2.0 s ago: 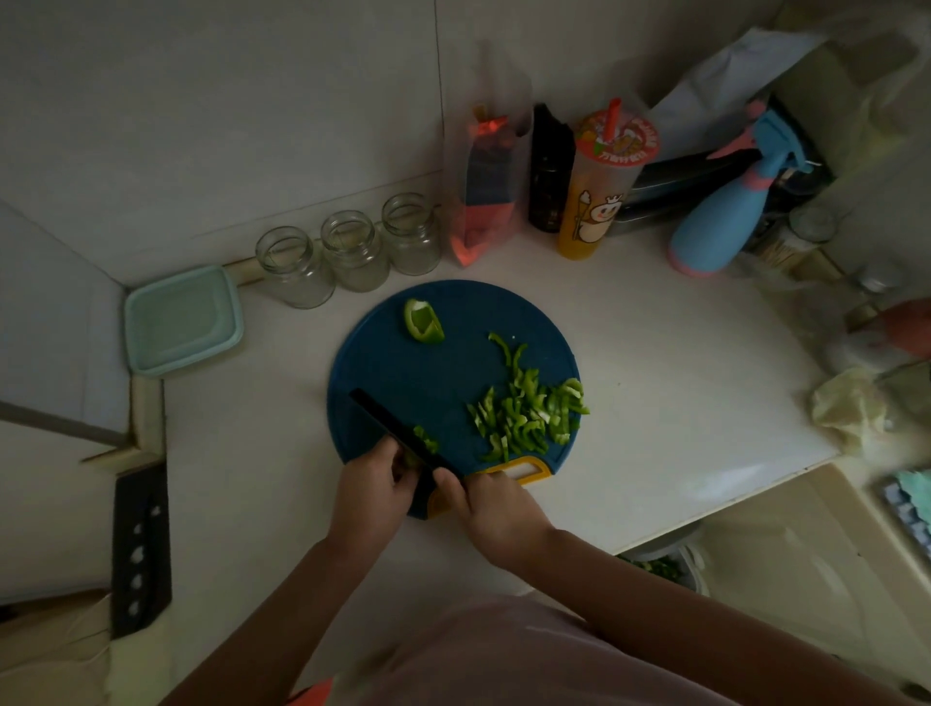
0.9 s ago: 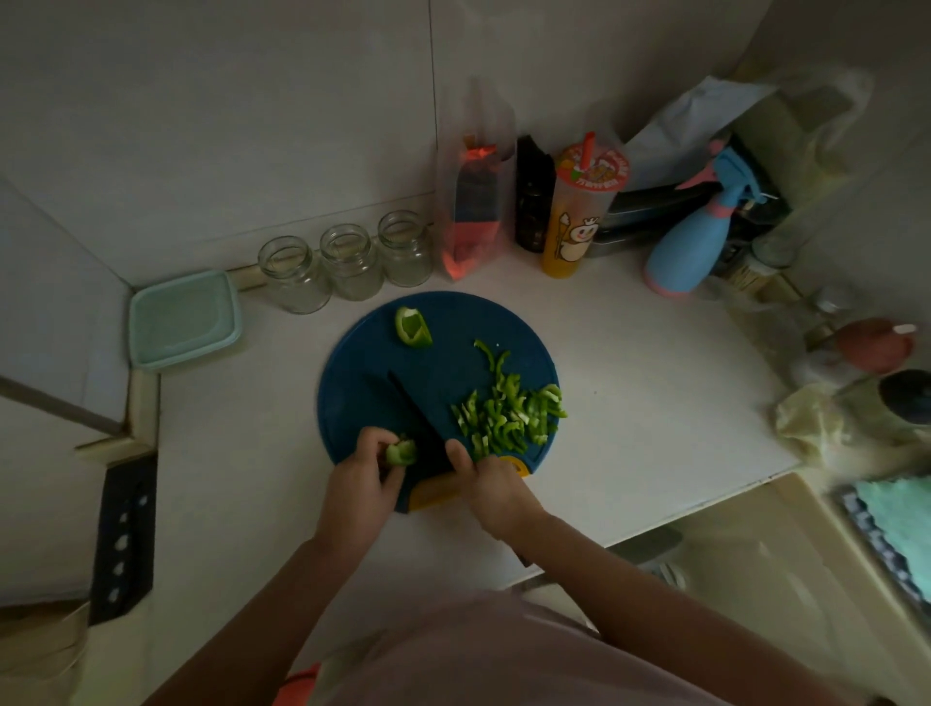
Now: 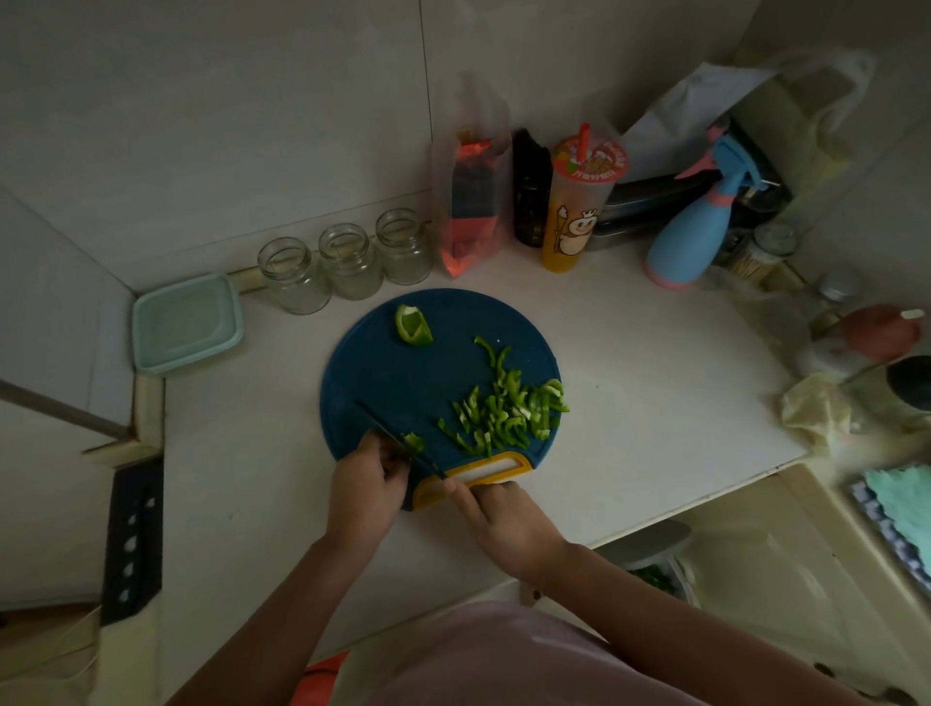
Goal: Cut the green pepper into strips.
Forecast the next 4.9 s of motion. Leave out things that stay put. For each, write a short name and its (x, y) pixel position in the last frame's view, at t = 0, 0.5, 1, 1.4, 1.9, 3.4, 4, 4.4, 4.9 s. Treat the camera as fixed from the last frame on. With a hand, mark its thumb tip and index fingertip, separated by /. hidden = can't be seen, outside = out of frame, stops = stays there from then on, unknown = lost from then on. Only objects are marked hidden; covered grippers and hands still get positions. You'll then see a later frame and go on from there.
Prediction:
black kitchen knife: (415, 453) (405, 451) (404, 450) (409, 448) (407, 446) (402, 452) (413, 453) (404, 447) (389, 440)
small green pepper piece: (406, 445) (401, 449) (403, 451) (407, 459) (404, 459) (410, 455) (402, 441) (397, 435) (390, 433)
left hand: (401, 454)/(395, 440) (403, 460)/(392, 442) (400, 458)/(390, 437) (401, 467)/(394, 465) (402, 465)/(395, 464) (409, 463)/(412, 462) (404, 461)/(400, 453) (399, 456)/(390, 451) (388, 452)/(388, 448)
right hand: (446, 482)/(479, 530) (436, 479)/(461, 524) (432, 476)/(458, 521) (433, 472)/(452, 511) (445, 474)/(449, 465) (438, 480)/(472, 526) (442, 459)/(481, 503) (436, 464)/(474, 511) (422, 460)/(446, 505)

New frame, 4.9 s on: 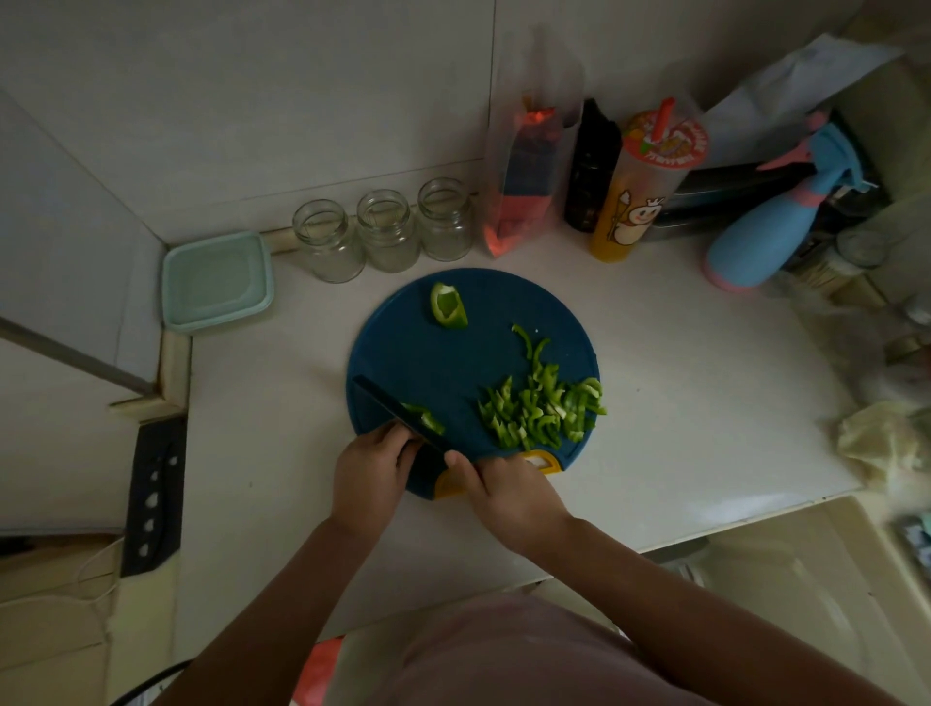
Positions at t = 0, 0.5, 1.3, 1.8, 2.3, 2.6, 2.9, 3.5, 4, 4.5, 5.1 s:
black kitchen knife: (417, 428) (424, 428) (416, 417) (438, 404) (414, 431) (413, 435) (415, 434) (401, 396) (436, 412) (410, 434) (417, 437)
left hand: (414, 439)/(413, 433) (415, 438)/(417, 436) (418, 441)/(419, 444) (419, 441)/(416, 435) (416, 444)/(418, 436) (414, 448)/(412, 443) (409, 449)/(406, 456) (417, 441)/(416, 438) stops
right hand: (451, 453)/(471, 502) (451, 455)/(482, 507) (437, 445)/(463, 496) (454, 417)/(469, 469) (444, 456)/(462, 498) (439, 464)/(469, 510) (436, 464)/(462, 498) (421, 411)/(437, 458) (457, 431)/(469, 483) (438, 459)/(450, 500) (447, 469)/(473, 503)

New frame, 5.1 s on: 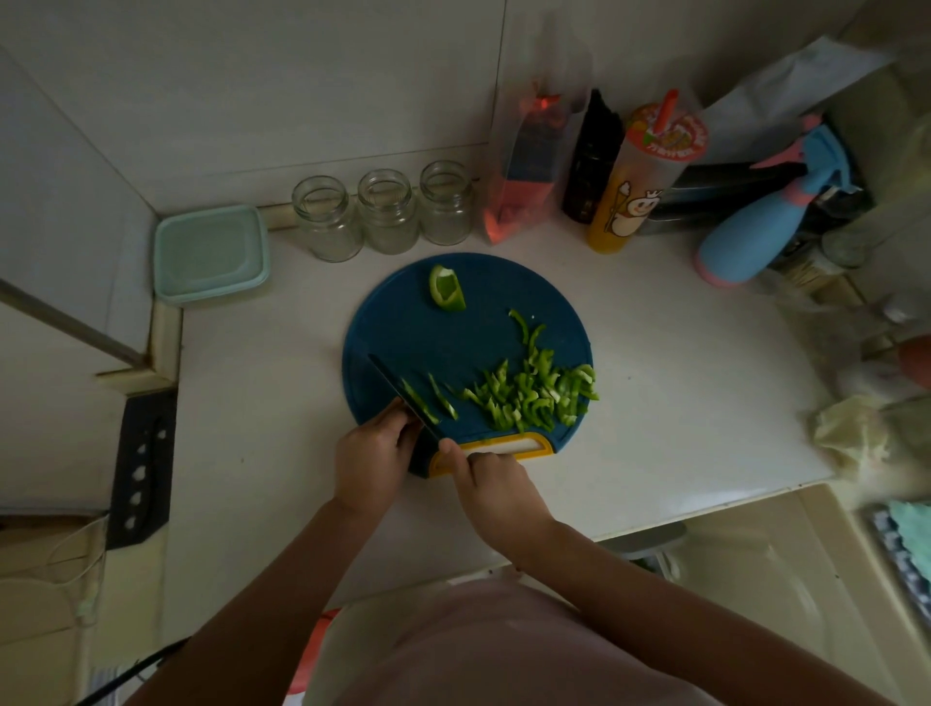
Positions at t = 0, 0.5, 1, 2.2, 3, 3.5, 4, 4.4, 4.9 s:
black kitchen knife: (416, 413) (415, 415) (414, 415) (406, 387) (517, 349) (543, 341) (528, 345) (508, 353) (475, 370)
large green pepper chunk: (447, 288) (447, 288) (447, 288) (447, 288) (447, 288) (456, 289) (464, 291) (445, 313) (421, 394)
left hand: (415, 421)/(413, 418) (414, 424)/(411, 421) (412, 425)/(410, 424) (420, 420)/(412, 431) (458, 421)/(461, 412) (466, 303)/(434, 255) (463, 295)/(440, 278) (426, 309)/(419, 294) (408, 370)/(419, 361)
right hand: (448, 444)/(468, 481) (440, 444)/(458, 489) (438, 443)/(456, 483) (464, 443)/(476, 392) (531, 356)/(526, 415) (556, 356)/(554, 417) (541, 363)/(543, 426) (522, 373)/(526, 437) (492, 395)/(507, 457)

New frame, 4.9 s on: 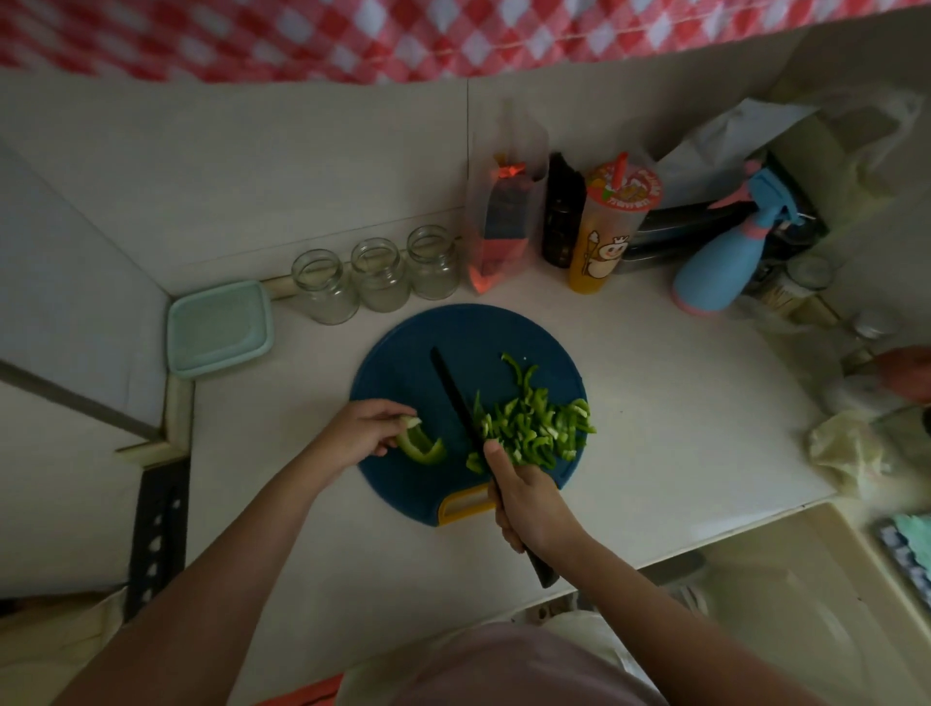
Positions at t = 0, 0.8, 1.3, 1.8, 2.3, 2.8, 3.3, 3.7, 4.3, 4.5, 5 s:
black kitchen knife: (467, 418) (441, 434) (447, 434) (447, 441) (443, 446) (429, 459) (421, 455) (421, 454) (413, 450) (412, 448) (404, 430)
large green pepper chunk: (420, 444) (414, 433) (419, 426) (413, 436) (415, 437) (406, 444) (403, 461) (406, 458) (404, 458) (405, 458) (413, 461)
left hand: (406, 422)/(416, 412) (420, 458)/(405, 418) (427, 450)/(415, 403) (425, 459)/(420, 429) (430, 459)/(429, 436) (421, 462)/(412, 441) (432, 471)/(395, 436) (430, 466)/(398, 428) (422, 464)/(392, 443) (426, 457)/(393, 438) (424, 466)/(402, 446)
right hand: (484, 441)/(504, 500) (463, 462)/(469, 477) (463, 455)/(478, 508) (465, 450)/(472, 511) (450, 461)/(469, 513) (473, 514)/(472, 477) (444, 485)/(464, 518) (445, 484)/(463, 527) (434, 480)/(453, 525) (432, 479)/(453, 521) (432, 463)/(448, 502)

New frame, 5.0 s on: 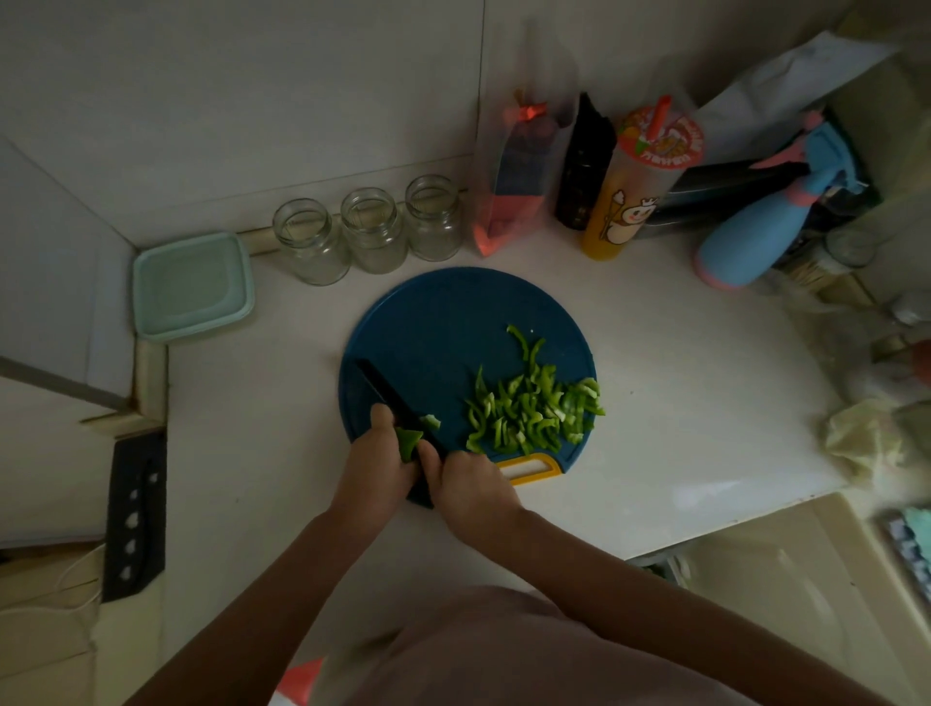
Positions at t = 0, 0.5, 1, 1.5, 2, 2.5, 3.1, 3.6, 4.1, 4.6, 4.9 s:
black kitchen knife: (400, 409) (426, 455) (426, 461) (422, 457) (432, 450) (429, 445) (412, 432) (426, 454) (423, 447) (420, 442) (443, 426)
left hand: (420, 447)/(398, 426) (423, 462)/(394, 439) (426, 465)/(393, 435) (436, 463)/(398, 425) (437, 452)/(405, 413) (440, 455)/(402, 427) (429, 463)/(399, 433) (426, 468)/(394, 433) (435, 460)/(403, 421) stops
right hand: (430, 447)/(445, 485) (446, 466)/(465, 516) (449, 481)/(473, 532) (448, 484)/(472, 536) (460, 481)/(467, 525) (453, 474)/(475, 531) (428, 461)/(440, 497) (447, 473)/(463, 524) (452, 478)/(471, 530) (448, 471)/(457, 509) (463, 460)/(474, 512)

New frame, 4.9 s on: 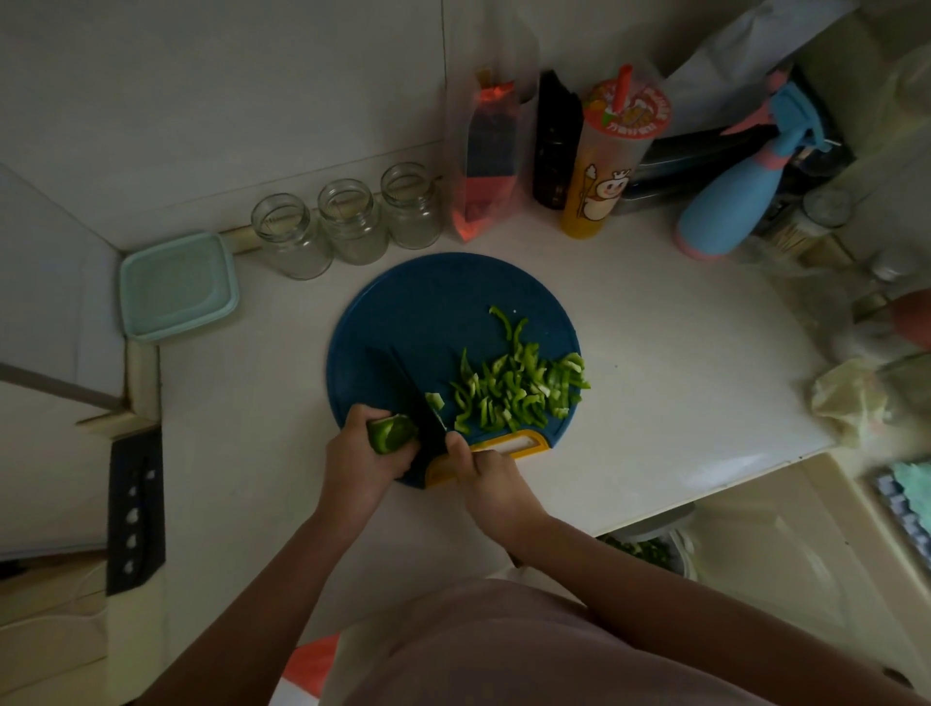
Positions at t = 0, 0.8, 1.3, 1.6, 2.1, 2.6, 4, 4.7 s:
black kitchen knife: (426, 406) (400, 430) (392, 418) (391, 410) (440, 387) (425, 419) (409, 390) (423, 427)
large green pepper chunk: (390, 432) (387, 435) (383, 438) (390, 433) (397, 434) (415, 429) (410, 441) (418, 436)
left hand: (421, 444)/(392, 422) (417, 449)/(385, 417) (413, 450)/(383, 419) (418, 442)/(386, 420) (425, 449)/(399, 425) (437, 437)/(409, 413) (433, 443)/(408, 424) (448, 445)/(407, 417)
right hand: (447, 438)/(461, 488) (429, 456)/(448, 504) (410, 448)/(440, 483) (410, 437)/(435, 466) (457, 413)/(471, 457) (454, 440)/(475, 488) (449, 433)/(457, 417) (450, 445)/(469, 497)

